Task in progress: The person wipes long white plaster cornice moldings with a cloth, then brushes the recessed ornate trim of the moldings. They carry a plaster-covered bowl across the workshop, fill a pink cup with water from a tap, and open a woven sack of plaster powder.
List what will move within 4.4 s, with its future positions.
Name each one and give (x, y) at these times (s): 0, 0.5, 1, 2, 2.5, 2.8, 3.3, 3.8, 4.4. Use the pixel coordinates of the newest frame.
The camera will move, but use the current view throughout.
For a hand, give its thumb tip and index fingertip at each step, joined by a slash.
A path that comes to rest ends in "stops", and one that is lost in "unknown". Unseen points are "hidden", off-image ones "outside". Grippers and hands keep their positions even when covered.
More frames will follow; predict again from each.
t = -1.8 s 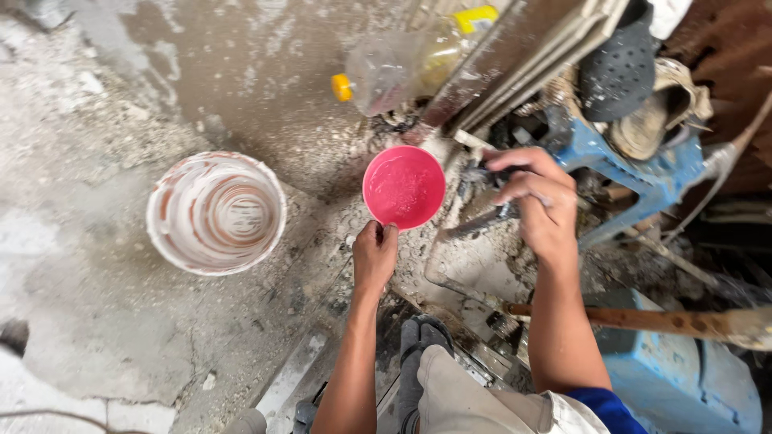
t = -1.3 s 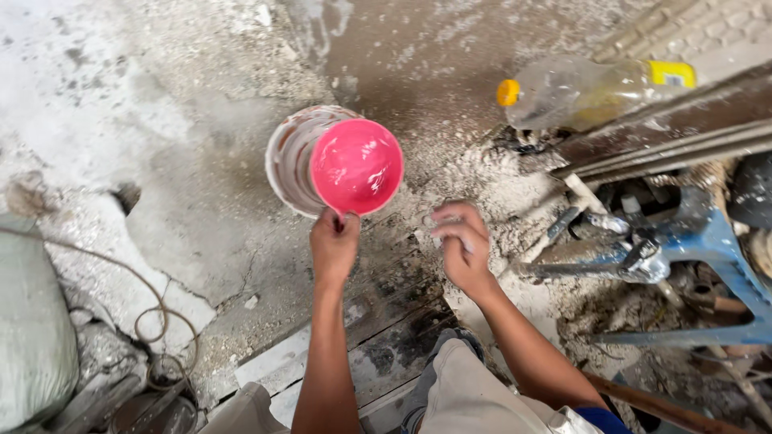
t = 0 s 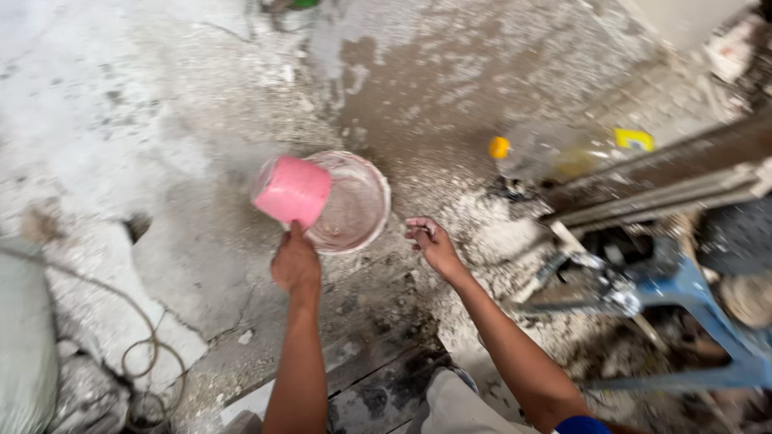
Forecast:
pink plastic cup: (293, 192) (624, 11) (658, 12) (735, 14) (735, 14) hidden hidden hidden hidden
plaster-covered bowl: (346, 203) (346, 203) (346, 203) (303, 241) hidden outside outside outside outside
left hand: (303, 236)/(294, 223) (529, 48)/(568, 8) unknown
right hand: (415, 226)/(407, 220) (522, 295)/(507, 285) (487, 285)/(472, 277) (345, 179)/(367, 202) unknown

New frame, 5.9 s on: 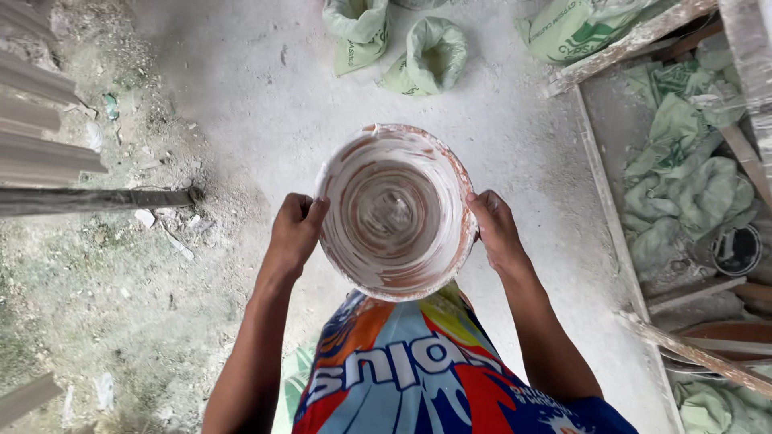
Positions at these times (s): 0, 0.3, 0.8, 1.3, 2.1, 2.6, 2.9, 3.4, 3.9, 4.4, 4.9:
plaster-covered bowl: (394, 212) (380, 137) (393, 128) (413, 164) (474, 168) stops
small pale green woven sack: (428, 57) (428, 57) (428, 57) (428, 57) (428, 57) (440, 74) (431, 75) (433, 68) (419, 91) (419, 84) (431, 77)
left hand: (324, 198)/(317, 212) (318, 111)/(307, 127) (353, 85)/(339, 85) (396, 132)/(384, 126) (439, 148)/(433, 145) (426, 82)/(426, 79) (404, 83)/(403, 76) (405, 50)/(411, 62) (408, 59)/(410, 70) (393, 83)/(389, 75) (396, 65)/(403, 65)
right hand: (472, 198)/(474, 213) (447, 128)/(450, 148) (448, 151)/(439, 161) (453, 189)/(443, 193) (507, 163)/(503, 172) (469, 79)/(490, 79) (482, 91)/(494, 89) (492, 94)/(497, 86) (458, 87)/(461, 95) (448, 93)/(471, 94) (396, 90)/(411, 83)

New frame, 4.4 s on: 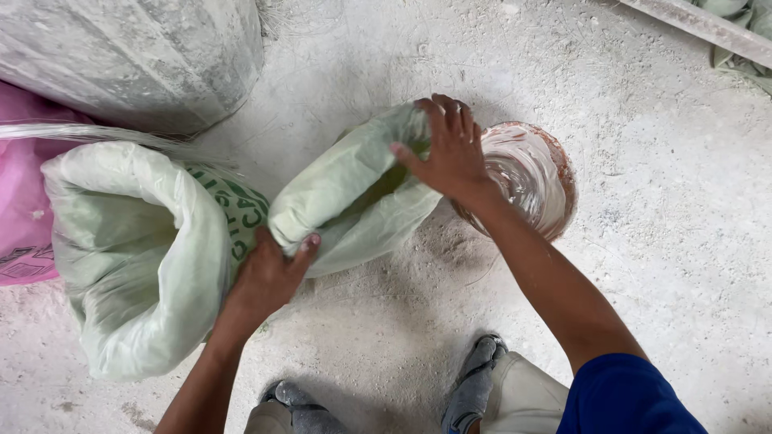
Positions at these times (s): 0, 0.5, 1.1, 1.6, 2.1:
small pale green woven sack: (356, 193) (356, 159) (377, 93) (490, 103) (527, 187)
left hand: (305, 236)/(278, 229) (280, 212)/(283, 193) (288, 171)/(277, 162) outside (732, 37)/(692, 53)
right hand: (399, 145)/(426, 105) (324, 240)/(326, 199) (462, 18)/(454, 16) (714, 60)/(688, 32) (528, 118)/(684, 18)

